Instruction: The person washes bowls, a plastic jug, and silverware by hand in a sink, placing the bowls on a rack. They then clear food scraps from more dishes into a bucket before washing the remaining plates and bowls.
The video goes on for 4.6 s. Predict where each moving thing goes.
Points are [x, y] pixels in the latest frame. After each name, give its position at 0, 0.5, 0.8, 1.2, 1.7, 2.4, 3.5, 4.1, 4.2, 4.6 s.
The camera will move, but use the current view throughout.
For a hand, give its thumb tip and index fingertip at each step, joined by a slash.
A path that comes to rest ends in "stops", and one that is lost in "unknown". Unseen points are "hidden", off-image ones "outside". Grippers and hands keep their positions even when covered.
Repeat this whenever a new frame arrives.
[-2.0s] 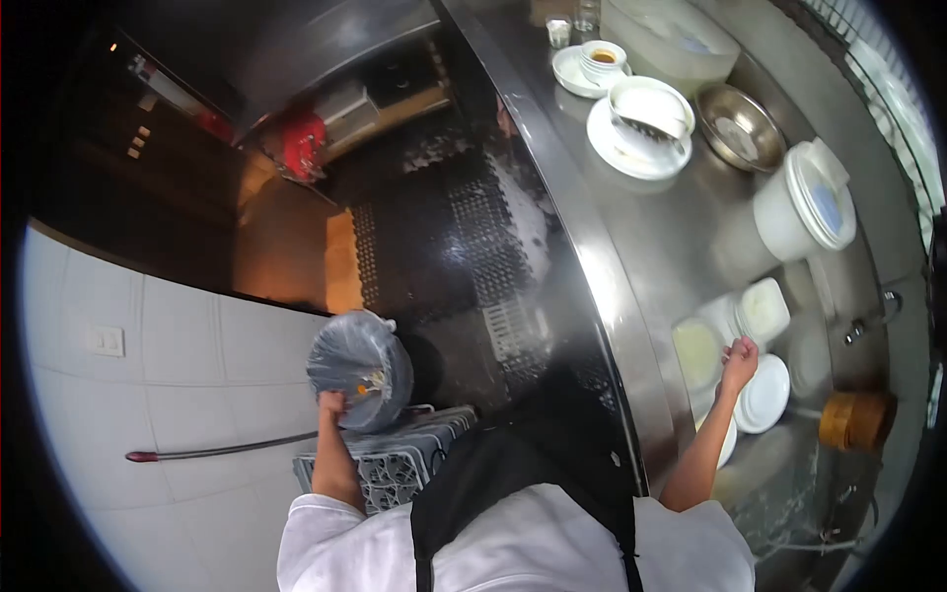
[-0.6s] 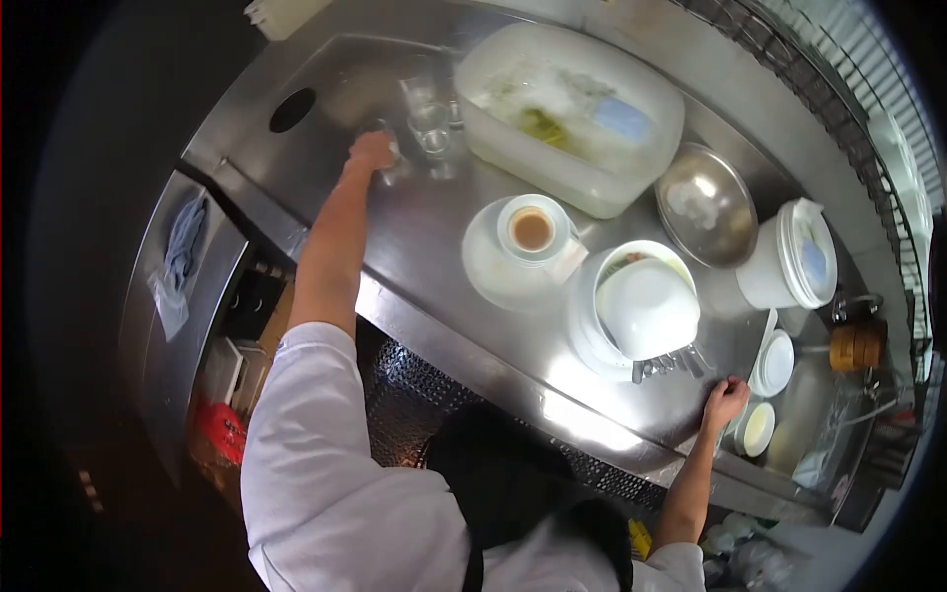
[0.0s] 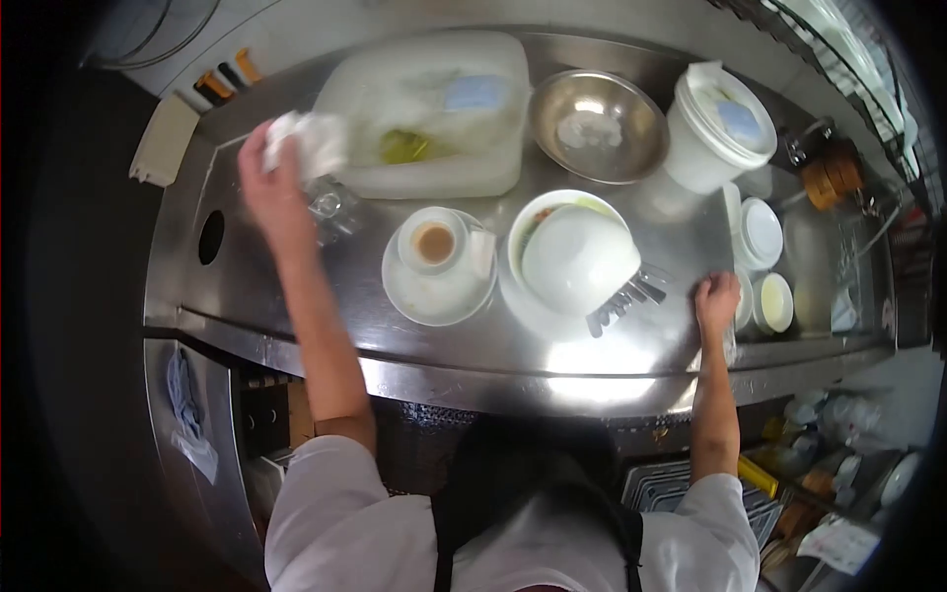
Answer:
crumpled white napkin: [305, 144] [608, 150] stops
square white bowl with orange sauce: [579, 258] [589, 249] [590, 248] [554, 218] [537, 196] [748, 212] [706, 203] [712, 202] [714, 200] [731, 203]
left hand: [298, 135]/[283, 119] [622, 293]/[624, 231] [617, 295]/[627, 226] [565, 228]/[567, 188] [572, 242]/[547, 220] [749, 304]/[731, 281] [678, 358]/[673, 339] [676, 362]/[676, 344] [677, 364]/[678, 348] [587, 349]/[579, 337]
right hand: [711, 282]/[716, 278] [715, 284]/[718, 281] [716, 288]/[719, 284] [718, 292]/[723, 287] [742, 260]/[735, 245] [769, 232]/[766, 223] [725, 201]/[720, 201] [737, 205]/[728, 210] [743, 207]/[736, 214] [737, 203]/[732, 197]

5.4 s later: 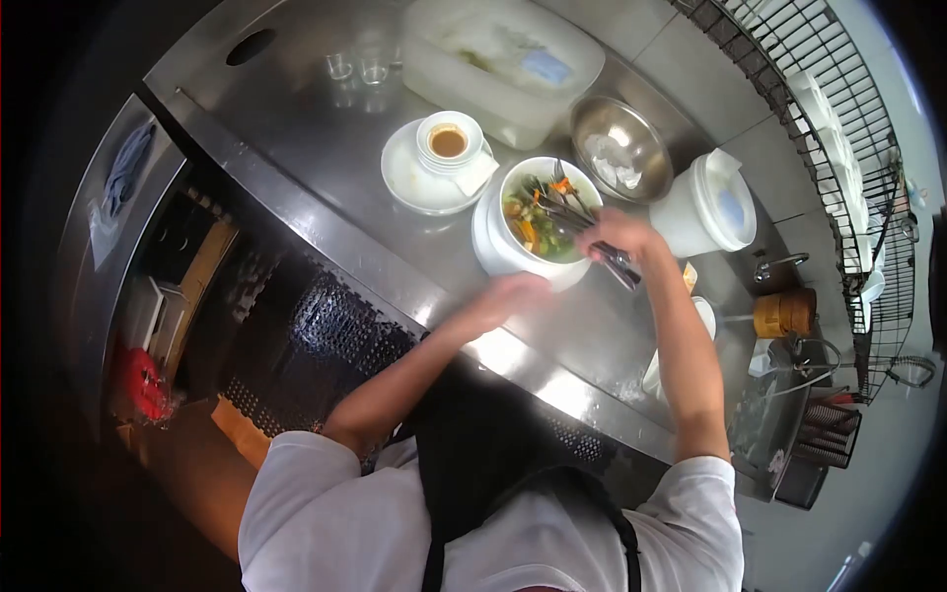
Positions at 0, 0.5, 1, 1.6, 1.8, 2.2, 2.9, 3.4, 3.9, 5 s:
bunch of metal spoons and forks: [586, 229] [569, 237] [569, 230] [700, 330] [707, 336] [715, 327] [724, 316] [713, 330] [705, 328] [705, 331]
chrome swivel faucet: [780, 265] [780, 265] [780, 265] [780, 265] [777, 246] [799, 259] [782, 263] stops
left hand: [538, 292]/[550, 287] [563, 260]/[574, 274] [598, 251]/[602, 258] [709, 351]/[705, 353] [712, 354]/[710, 352] [722, 344]/[718, 335] [728, 326]/[720, 322] [714, 338]/[711, 338] [709, 350]/[707, 350] [705, 349]/[700, 347]
right hand: [580, 243]/[583, 238] [571, 265]/[570, 264] [573, 288]/[595, 261] [757, 298]/[760, 292] [761, 268]/[760, 270] [809, 273]/[813, 267] [730, 322]/[724, 319] [724, 330]/[723, 327] [720, 323]/[719, 319] [725, 326]/[715, 319]

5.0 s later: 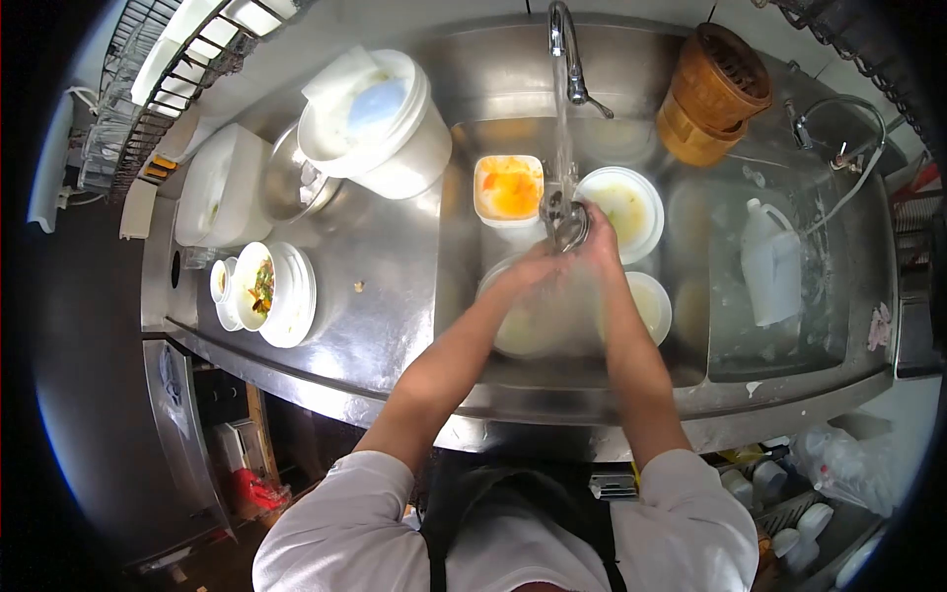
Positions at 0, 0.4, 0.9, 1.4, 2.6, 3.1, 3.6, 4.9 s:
left hand: [572, 259]/[570, 259] [567, 259]/[564, 240] [564, 213]/[551, 200] [565, 212]/[555, 192] [552, 236]/[552, 233] [556, 228]/[549, 223] [530, 214]/[531, 211] [547, 236]/[547, 230]
right hand: [596, 202]/[572, 204] [561, 229]/[551, 232] [539, 253]/[539, 253] [550, 245]/[545, 241] [551, 248]/[552, 235] [545, 245]/[544, 231] [548, 239]/[549, 231] [551, 241]/[555, 232]

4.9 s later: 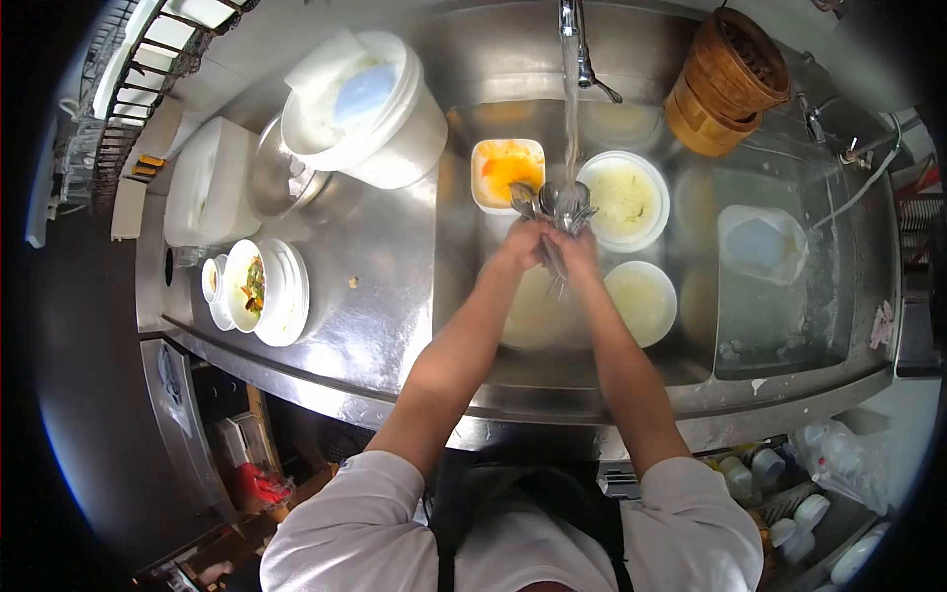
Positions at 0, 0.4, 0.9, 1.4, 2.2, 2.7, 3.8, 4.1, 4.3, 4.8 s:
bunch of metal spoons and forks: [552, 222] [558, 227] [565, 223] [572, 223] [570, 224] [562, 211] [566, 267] [564, 232] [577, 230] [563, 221]
left hand: [550, 225]/[549, 219] [561, 228]/[555, 227] [556, 226]/[552, 227] [567, 230]/[562, 219] [564, 221]/[558, 218] [558, 247]/[550, 228] [578, 208]/[580, 209] [574, 197]/[575, 192] [584, 193]/[585, 191] [399, 259]/[387, 245]
right hand: [554, 232]/[558, 221] [565, 233]/[565, 232] [571, 236]/[569, 233] [575, 230]/[570, 230] [564, 236]/[559, 226] [561, 232]/[555, 227] [551, 273]/[552, 272] [561, 251]/[571, 238] [565, 248]/[570, 244] [559, 198]/[555, 202]

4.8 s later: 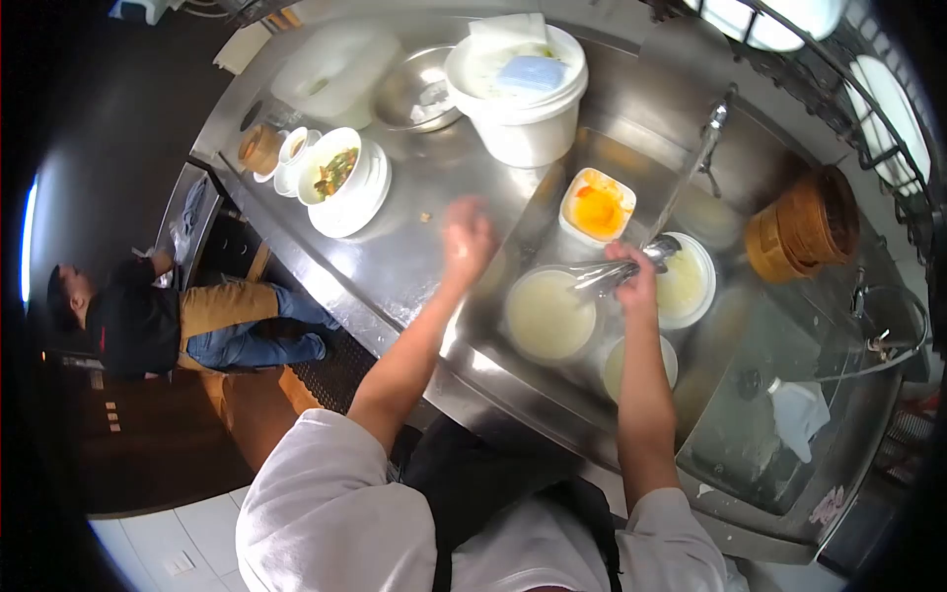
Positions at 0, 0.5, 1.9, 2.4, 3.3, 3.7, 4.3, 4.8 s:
bunch of metal spoons and forks: [624, 266] [601, 273] [655, 255] [629, 244] [322, 65] [354, 55] hidden hidden
left hand: [485, 220]/[481, 203] [527, 270]/[528, 243] [658, 277]/[658, 278] [623, 280]/[621, 283] [326, 70]/[323, 78] [350, 71]/[353, 73] [554, 264]/[565, 259] [595, 275]/[593, 262]
right hand: [631, 247]/[627, 248] [611, 244]/[610, 250] [702, 226]/[689, 218] [668, 239]/[664, 230] [578, 327]/[579, 324] [570, 363]/[577, 363] [714, 372]/[722, 378] [714, 373]/[715, 380]

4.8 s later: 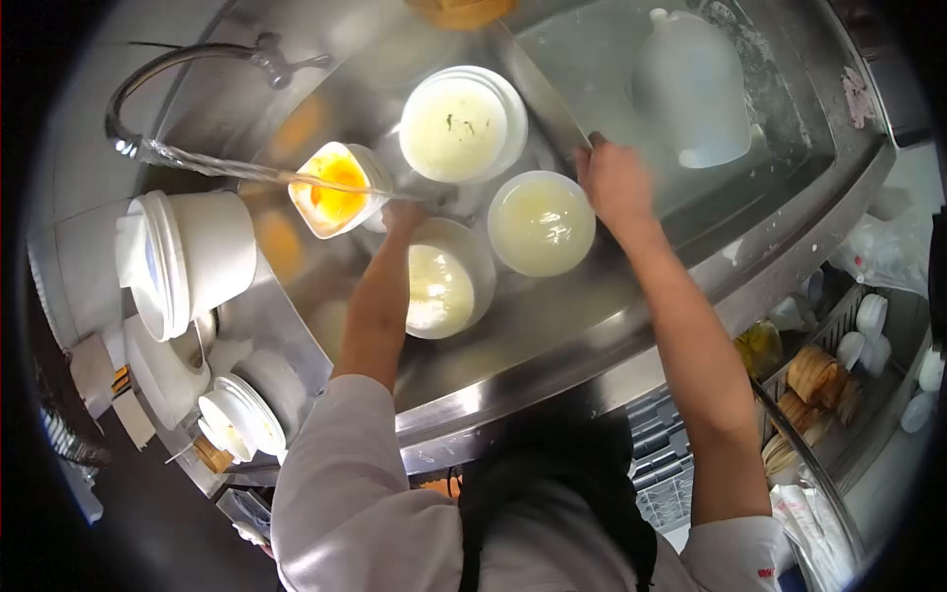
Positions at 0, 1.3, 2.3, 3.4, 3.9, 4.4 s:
chrome swivel faucet: [185, 62] [185, 62] [185, 62] [240, 39] hidden hidden
left hand: [420, 207]/[409, 200] [467, 197]/[463, 200] [446, 196]/[445, 197] [387, 409]/[384, 404] [360, 428]/[358, 421] [436, 527]/[436, 525]
right hand: [582, 154]/[596, 154] [582, 153]/[594, 157] [570, 150]/[589, 148] [317, 55]/[322, 53] [373, 232]/[373, 223] [439, 328]/[442, 325]

